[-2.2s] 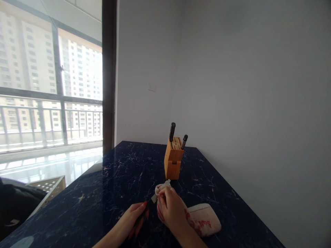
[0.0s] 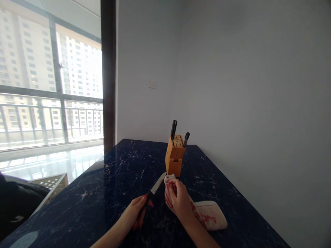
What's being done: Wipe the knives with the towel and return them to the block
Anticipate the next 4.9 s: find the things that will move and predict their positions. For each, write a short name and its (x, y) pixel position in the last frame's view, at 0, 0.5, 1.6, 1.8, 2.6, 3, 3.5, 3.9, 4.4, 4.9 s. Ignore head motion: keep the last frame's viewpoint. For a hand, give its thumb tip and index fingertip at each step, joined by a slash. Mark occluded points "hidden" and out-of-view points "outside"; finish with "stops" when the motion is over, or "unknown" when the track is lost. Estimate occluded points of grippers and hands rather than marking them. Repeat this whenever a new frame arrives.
black-handled knife: (152, 193) (156, 198) (157, 199) (156, 199) (154, 197) (156, 198) (157, 200) (156, 199) (153, 197) (155, 197)
white towel with red print: (202, 213) (199, 212) (203, 213) (203, 212) (197, 211) (197, 212) (202, 212) (202, 212) (195, 211) (196, 210)
left hand: (149, 193)/(153, 206) (152, 197)/(153, 212) (153, 200)/(153, 215) (152, 197)/(153, 215) (152, 198)/(154, 212) (153, 198)/(154, 213) (154, 199)/(154, 216) (153, 198)/(154, 214) (151, 197)/(153, 212) (153, 199)/(153, 213)
right hand: (171, 186)/(168, 185) (165, 193)/(162, 193) (176, 182)/(175, 181) (176, 184)/(173, 183) (164, 196)/(159, 194) (164, 194)/(160, 193) (176, 183)/(173, 182) (174, 184)/(172, 184) (162, 196)/(158, 195) (164, 195)/(159, 193)

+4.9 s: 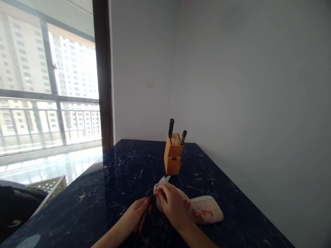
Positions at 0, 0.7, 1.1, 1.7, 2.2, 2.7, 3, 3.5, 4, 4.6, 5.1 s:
black-handled knife: (153, 196) (155, 197) (154, 195) (154, 197) (154, 196) (153, 197) (154, 197) (154, 197) (154, 197) (153, 196) (139, 181)
white towel with red print: (194, 207) (202, 208) (195, 208) stops
left hand: (152, 198)/(152, 212) (150, 196)/(152, 212) (151, 197)/(153, 210) (153, 199)/(154, 212) (152, 198)/(153, 211) (152, 198)/(152, 211) (152, 201)/(152, 212) (152, 200)/(152, 212) (152, 200)/(152, 212) (150, 196)/(151, 208) (144, 189)/(141, 192)
right hand: (162, 193)/(158, 192) (174, 182)/(173, 179) (162, 192)/(158, 190) (161, 196)/(157, 195) (161, 196)/(156, 195) (161, 196)/(156, 195) (161, 198)/(156, 196) (161, 198)/(156, 196) (160, 196)/(156, 195) (161, 198)/(156, 197) (165, 191)/(162, 190)

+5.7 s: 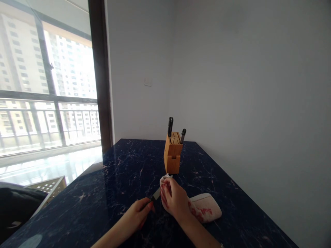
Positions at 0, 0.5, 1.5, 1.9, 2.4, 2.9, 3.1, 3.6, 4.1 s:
right hand: (166, 186)/(164, 183) (171, 182)/(168, 180) (176, 178)/(175, 175) (159, 194)/(156, 191) (159, 197)/(154, 195) stops

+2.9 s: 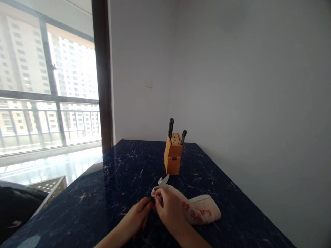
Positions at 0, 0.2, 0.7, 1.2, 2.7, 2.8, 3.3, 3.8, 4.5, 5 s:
black-handled knife: (153, 196) (154, 196) (153, 195) (153, 197) (154, 197) (153, 197) (154, 196) (147, 183) (135, 189) (146, 192)
white towel with red print: (192, 207) (193, 208) (192, 208) (192, 208) (193, 208) (193, 208) (200, 207) (189, 202) (191, 204) (193, 205)
left hand: (153, 202)/(152, 209) (154, 203)/(153, 210) (153, 203)/(152, 210) (153, 204)/(153, 211) (154, 203)/(153, 210) (153, 203)/(153, 209) (151, 199)/(154, 207) (147, 192)/(149, 189) (132, 181)/(130, 195) (147, 190)/(144, 202)
right hand: (160, 198)/(155, 195) (160, 199)/(155, 195) (160, 199)/(155, 196) (160, 198)/(155, 194) (160, 200)/(156, 197) (160, 200)/(156, 198) (175, 181)/(174, 180) (148, 209)/(152, 189) (162, 194)/(159, 189) (164, 193)/(161, 191)

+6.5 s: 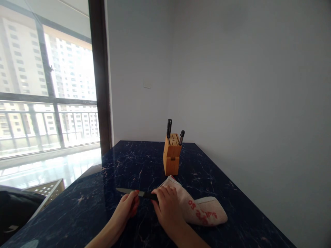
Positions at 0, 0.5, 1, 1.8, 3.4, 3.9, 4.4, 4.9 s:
black-handled knife: (140, 194) (143, 192) (139, 195) (142, 198) (137, 192) (180, 145) (184, 129) (181, 132)
white towel with red print: (192, 205) (193, 204) (193, 205) (187, 207) (177, 205) stops
left hand: (139, 187)/(135, 202) (139, 186)/(145, 186) (141, 188)/(144, 191) (145, 192)/(148, 194) (136, 185)/(140, 178) (135, 184)/(149, 203) (136, 186)/(150, 205) (139, 189)/(154, 208)
right hand: (154, 200)/(151, 194) (159, 195)/(156, 194) (165, 191)/(162, 192) (153, 204)/(149, 206) (144, 219)/(146, 194) (190, 147)/(188, 146) (187, 124)/(186, 126) (182, 126)/(182, 120)

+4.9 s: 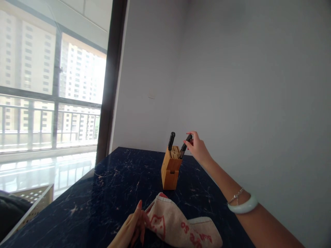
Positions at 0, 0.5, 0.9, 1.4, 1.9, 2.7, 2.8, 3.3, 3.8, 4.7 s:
black-handled knife: (185, 147) (180, 155) stops
white towel with red print: (183, 225) (183, 225) (183, 225) (183, 225) (183, 225) (200, 230) (200, 229) (193, 229) stops
knife with steel and black handle: (182, 153) (183, 153) (190, 143) (160, 188) (138, 203) (141, 211) (143, 217) (146, 223) (146, 221) (146, 220)
left hand: (139, 203)/(152, 226) (141, 203)/(150, 227) (141, 203)/(150, 227) (150, 218)/(155, 229) (142, 204)/(146, 206) (143, 208)/(141, 219) (146, 214)/(142, 225) (145, 233)/(146, 232) (145, 228)/(145, 230) (146, 227)/(147, 226)
right hand: (186, 141)/(186, 136) (184, 143)/(185, 145) (199, 129)/(194, 134) (180, 189)/(175, 189) unknown

